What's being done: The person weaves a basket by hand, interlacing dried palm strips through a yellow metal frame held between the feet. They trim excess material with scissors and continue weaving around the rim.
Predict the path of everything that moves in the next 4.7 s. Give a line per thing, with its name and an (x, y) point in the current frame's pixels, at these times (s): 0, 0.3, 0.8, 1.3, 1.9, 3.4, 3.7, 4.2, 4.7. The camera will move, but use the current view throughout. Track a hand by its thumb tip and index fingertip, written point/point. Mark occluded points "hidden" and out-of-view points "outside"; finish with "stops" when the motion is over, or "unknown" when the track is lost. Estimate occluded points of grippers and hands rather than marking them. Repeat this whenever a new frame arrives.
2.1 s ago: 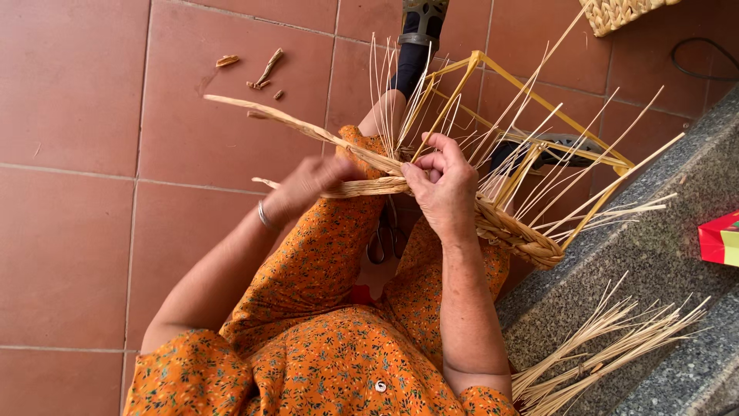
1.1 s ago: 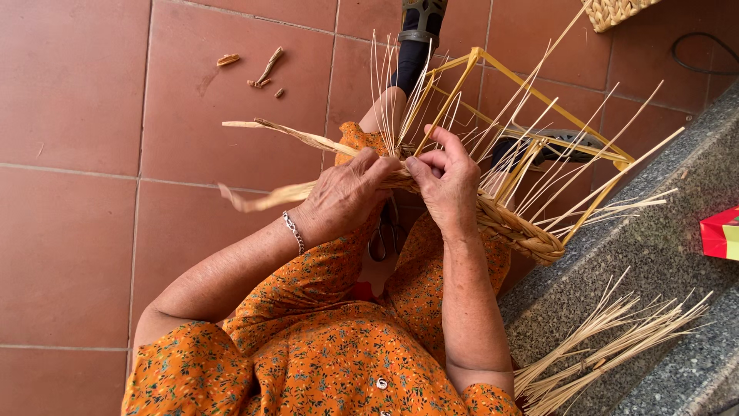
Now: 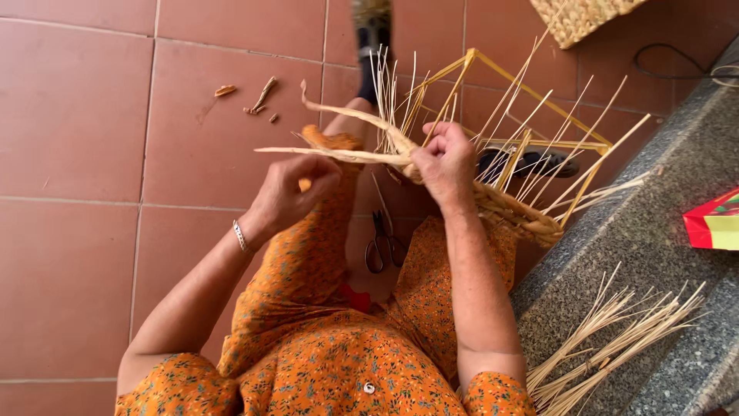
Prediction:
partly woven basket on a yellow metal frame: (491, 159) (511, 107) (526, 150) (509, 185) (406, 147) (386, 146) stops
left hand: (335, 176)/(335, 169) (342, 158)/(334, 143) (376, 99)/(370, 112) (383, 124)/(386, 135) (311, 117)/(302, 96) (434, 193)/(436, 192) (445, 244)/(448, 220) (429, 214)/(426, 208) (421, 211)/(423, 205)
right hand: (418, 147)/(424, 128) (515, 132)/(517, 107) (593, 207)/(595, 182) (529, 244)/(532, 218) (497, 218)/(510, 197) (456, 209)/(458, 203) (451, 207)/(454, 208) (455, 212)/(458, 211) (452, 203)/(482, 186)

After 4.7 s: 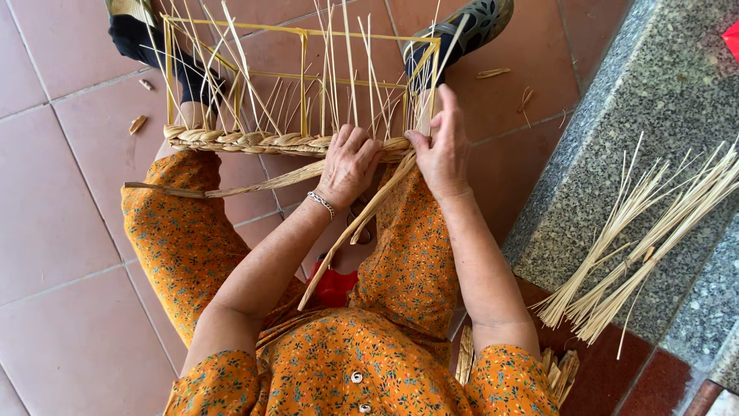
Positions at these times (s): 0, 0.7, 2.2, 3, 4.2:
partly woven basket on a yellow metal frame: (300, 101) (298, 101) (302, 105) (298, 108) (306, 139)
left hand: (379, 153)/(377, 146) (390, 140)/(391, 130) (363, 145)/(354, 148) (374, 127)/(366, 127) (320, 137)/(317, 134)
right hand: (409, 131)/(432, 98) (407, 154)/(403, 140) (404, 128)/(405, 125) (494, 250)/(497, 241) (519, 365)/(527, 364)

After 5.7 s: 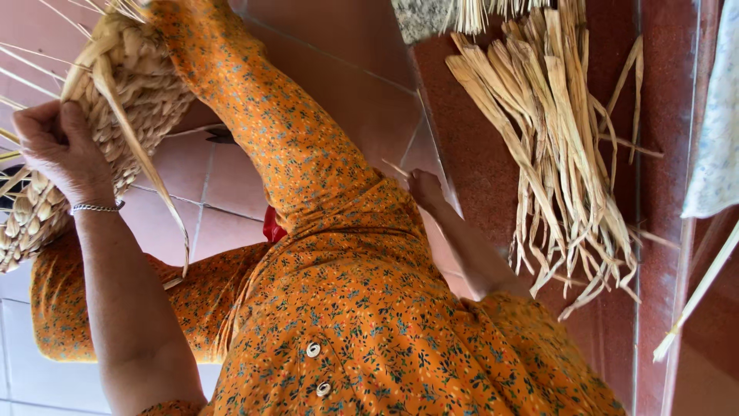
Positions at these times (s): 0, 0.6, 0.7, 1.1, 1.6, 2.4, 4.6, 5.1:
partly woven basket on a yellow metal frame: (81, 133) outside outside outside (17, 78) (2, 95) hidden hidden
long dried palm strip: (413, 181) (223, 90) (219, 106) (104, 188) (95, 177) (79, 157) hidden hidden
left hand: (69, 108)/(62, 106) (158, 83)/(169, 65) (123, 98)/(147, 82) outside outside (144, 21)/(136, 27) unknown
right hand: (402, 171)/(404, 162) (207, 97)/(220, 117) (197, 113)/(212, 127) (221, 122)/(220, 119) outside (146, 14)/(134, 4) unknown

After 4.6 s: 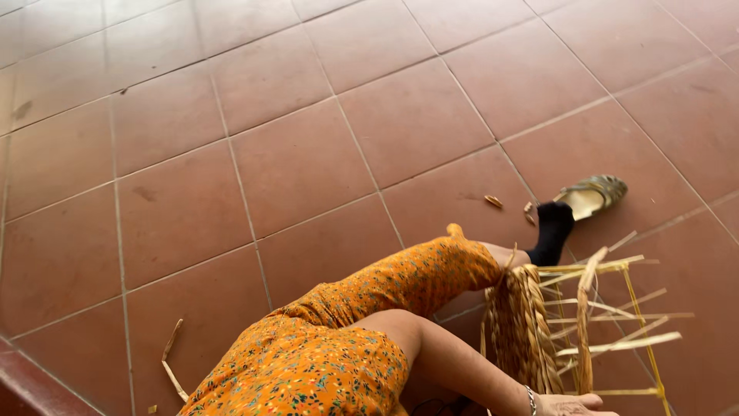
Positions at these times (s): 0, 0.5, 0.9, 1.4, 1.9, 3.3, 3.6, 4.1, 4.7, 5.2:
partly woven basket on a yellow metal frame: hidden hidden hidden outside (548, 403) outside (557, 406) (559, 412) (557, 405) (560, 413)
long dried palm strip: hidden hidden hidden (509, 390) (503, 370) hidden hidden hidden hidden hidden

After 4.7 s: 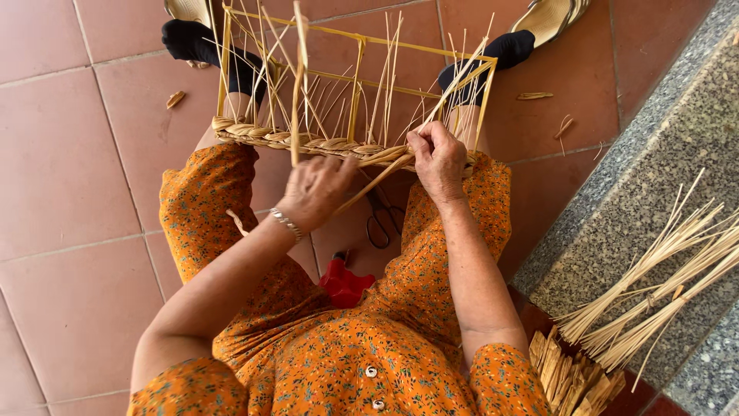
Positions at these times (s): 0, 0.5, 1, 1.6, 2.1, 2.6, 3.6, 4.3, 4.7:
left hand: (333, 185)/(348, 161) (301, 171)/(305, 142) (344, 129)/(344, 124) (391, 115)/(387, 122) (353, 134)/(360, 115) (342, 167)/(355, 155) (364, 159)/(369, 149) (382, 119)/(373, 118) (368, 143)/(375, 145)
right hand: (409, 128)/(415, 136) (405, 126)/(425, 101) (400, 149)/(400, 140) (404, 132)/(401, 130) (390, 143)/(391, 138) (393, 122)/(399, 130) (391, 136)/(384, 126) (390, 131)/(390, 130) (383, 129)/(384, 121)

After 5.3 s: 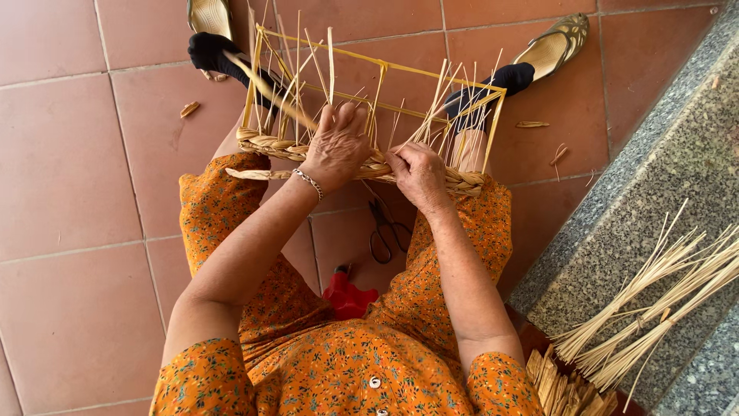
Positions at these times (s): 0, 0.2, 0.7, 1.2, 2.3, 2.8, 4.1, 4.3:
partly woven basket on a yellow metal frame: (369, 122) (370, 122) (367, 123) (361, 126) (348, 154) (343, 144) (361, 142) (361, 142)
broad dried palm strip: hidden hidden hidden hidden hidden outside (416, 267) (417, 270)
left hand: (367, 151)/(358, 135) (359, 167)/(362, 157) (354, 153)/(334, 156) (343, 163)/(324, 161) (297, 159)/(289, 158) (288, 147)/(282, 146) (399, 244)/(399, 242) (390, 235)/(396, 228)
right hand: (382, 152)/(388, 155) (384, 148)/(388, 151) (387, 142)/(394, 132) (460, 169)/(471, 168) (453, 260)/(460, 257) (522, 374)/(531, 378) (419, 257)/(421, 251) (414, 249)/(410, 246)

